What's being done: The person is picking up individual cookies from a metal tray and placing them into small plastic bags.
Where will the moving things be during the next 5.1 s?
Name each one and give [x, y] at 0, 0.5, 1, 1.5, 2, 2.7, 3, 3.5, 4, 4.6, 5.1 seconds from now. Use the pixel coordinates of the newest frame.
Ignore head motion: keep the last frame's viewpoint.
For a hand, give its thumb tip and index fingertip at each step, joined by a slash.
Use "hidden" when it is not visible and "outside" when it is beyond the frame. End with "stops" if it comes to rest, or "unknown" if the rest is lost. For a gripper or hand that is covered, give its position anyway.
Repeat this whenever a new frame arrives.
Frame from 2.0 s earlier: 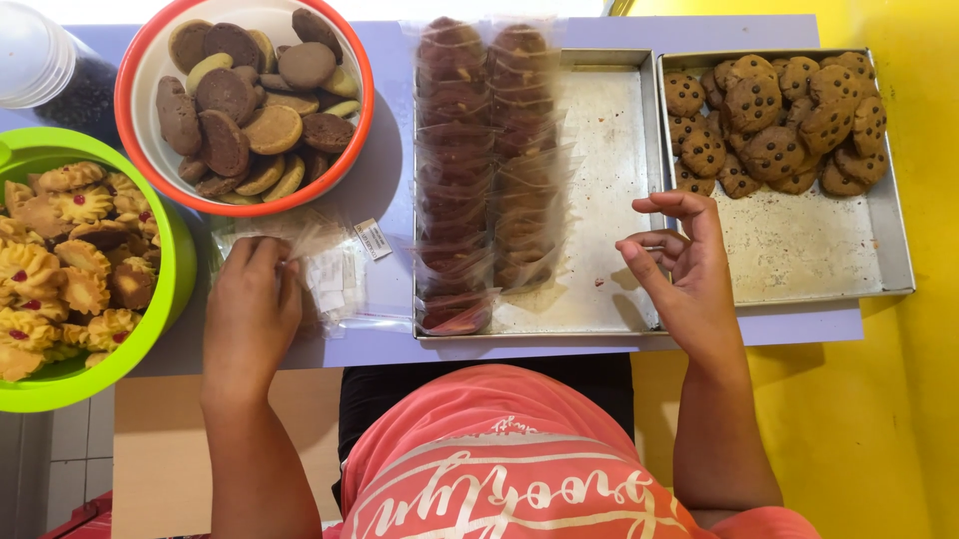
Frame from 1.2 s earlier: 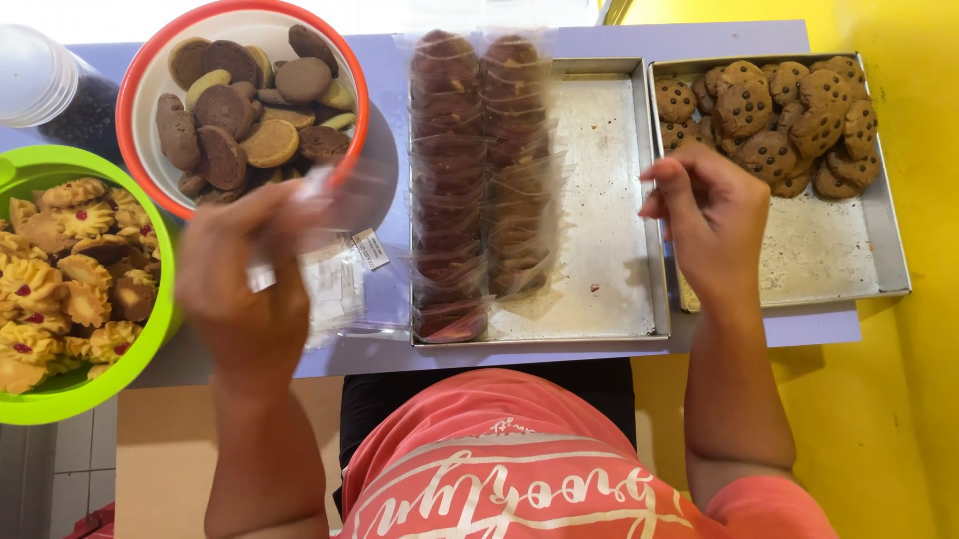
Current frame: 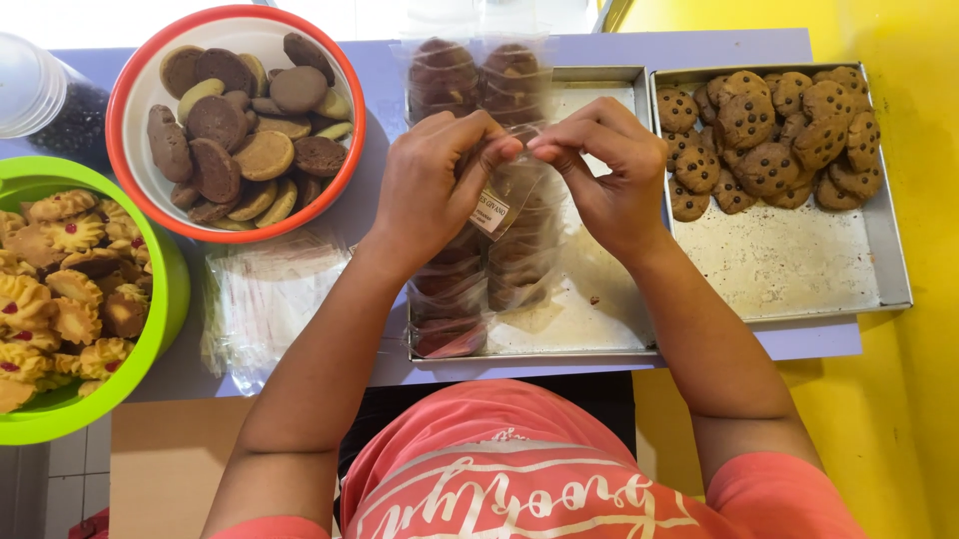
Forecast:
small clear plastic bag with white label: [511, 183] [518, 162] [525, 122] [512, 132] [505, 140] [525, 159] [522, 177] [519, 110] [537, 118] [523, 121] [505, 92]
left hand: [514, 141]/[494, 161] [509, 136]/[507, 106] [477, 122]/[498, 121] [502, 137]/[514, 99] [531, 163]/[518, 87] [527, 162]/[510, 123] [536, 176]/[531, 166] [499, 126]/[505, 77] [520, 155]/[529, 104] [510, 138]/[511, 115] [482, 101]/[479, 103]
right hand: [534, 142]/[532, 140] [580, 119]/[569, 122] [587, 95]/[589, 98] [552, 141]/[548, 132] [536, 158]/[543, 149] [616, 117]/[531, 156] [542, 189]/[528, 181] [549, 138]/[526, 146] [554, 137]/[530, 129] [582, 144]/[566, 137] [722, 141]/[745, 90]

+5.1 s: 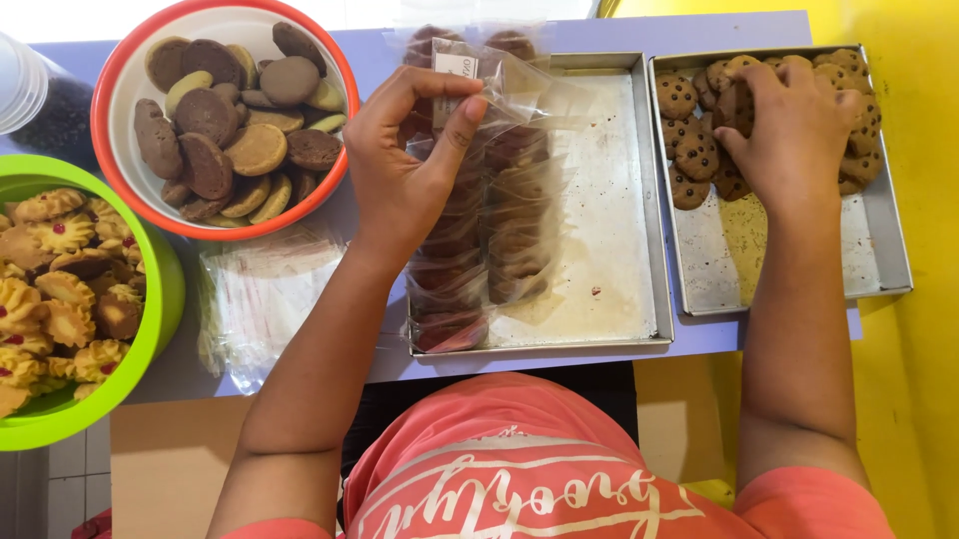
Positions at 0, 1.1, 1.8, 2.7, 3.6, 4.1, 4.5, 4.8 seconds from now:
small clear plastic bag with white label: [502, 85] [481, 85] [490, 92] [531, 109] [535, 125] [529, 134] [522, 126] [538, 129]
brown chocolate chip cookie: [739, 105] [623, 72] [565, 90] [544, 119] [533, 135] [527, 143] [510, 136] [517, 147]
left hand: [479, 95]/[475, 97] [467, 92]/[459, 102] [508, 123]/[492, 78] [518, 140]/[514, 70] [490, 135]/[474, 38] [526, 167]/[516, 125] [522, 155]/[509, 128] [505, 141]/[524, 136]
right hand: [720, 132]/[743, 79] [627, 87]/[683, 68] [578, 96]/[608, 73] [567, 113]/[598, 102] [555, 125]/[592, 113] [550, 141]/[572, 119] [599, 144]/[606, 101] [599, 128]/[565, 98]

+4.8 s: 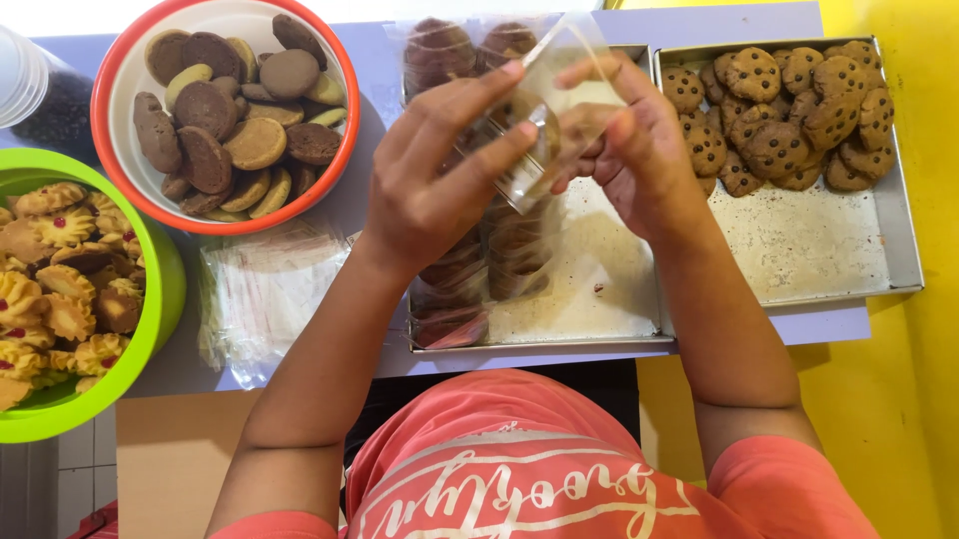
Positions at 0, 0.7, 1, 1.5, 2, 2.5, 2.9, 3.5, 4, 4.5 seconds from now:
small clear plastic bag with white label: [542, 120] [529, 150] [528, 154] [528, 156] [526, 170] [514, 213] [511, 213] [509, 210] [508, 159] [549, 176]
brown chocolate chip cookie: [520, 138] [527, 162] [528, 160] [529, 166] [526, 182] [514, 218] [508, 221] [506, 215] [508, 175] [552, 182]
left hand: [508, 133]/[527, 127] [533, 143]/[526, 124] [509, 116]/[489, 137] [516, 127]/[492, 144] [520, 135]/[502, 149] [528, 147]/[517, 161] [523, 141]/[518, 154] [512, 133]/[521, 89] [473, 116]/[479, 86] [461, 124]/[460, 104]
right hand: [605, 119]/[570, 88] [547, 145]/[566, 94] [559, 124]/[589, 79] [545, 149]/[576, 76] [578, 161]/[555, 150] [544, 178]/[535, 169] [544, 179]/[545, 182] [522, 153]/[525, 136] [608, 110]/[599, 62] [581, 162]/[591, 155]

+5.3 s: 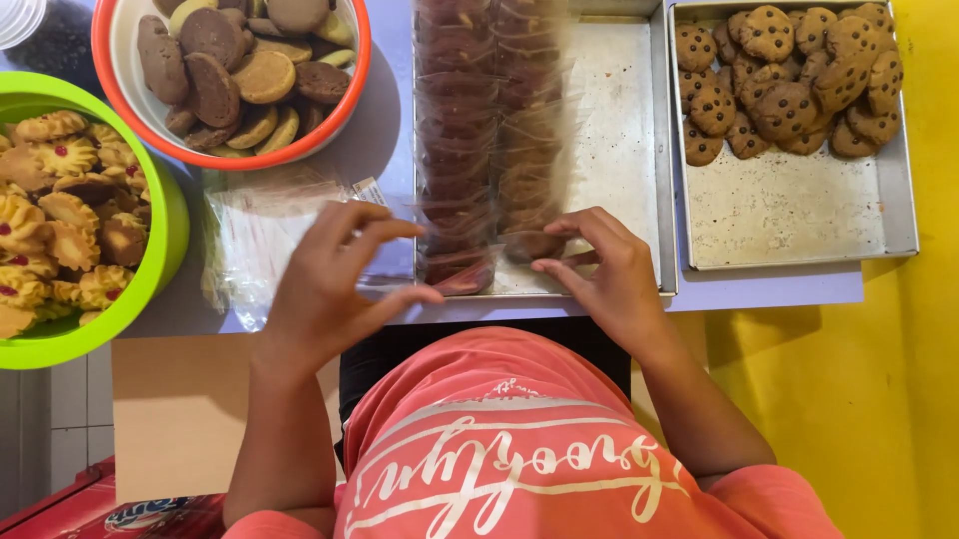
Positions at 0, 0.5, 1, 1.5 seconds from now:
left hand: [442, 299]/[416, 230] [379, 280]/[339, 210] [370, 232]/[352, 189] [405, 215]/[366, 207]
right hand: [535, 265]/[547, 233] [529, 266]/[551, 223] [546, 251]/[583, 201] [568, 240]/[590, 201]

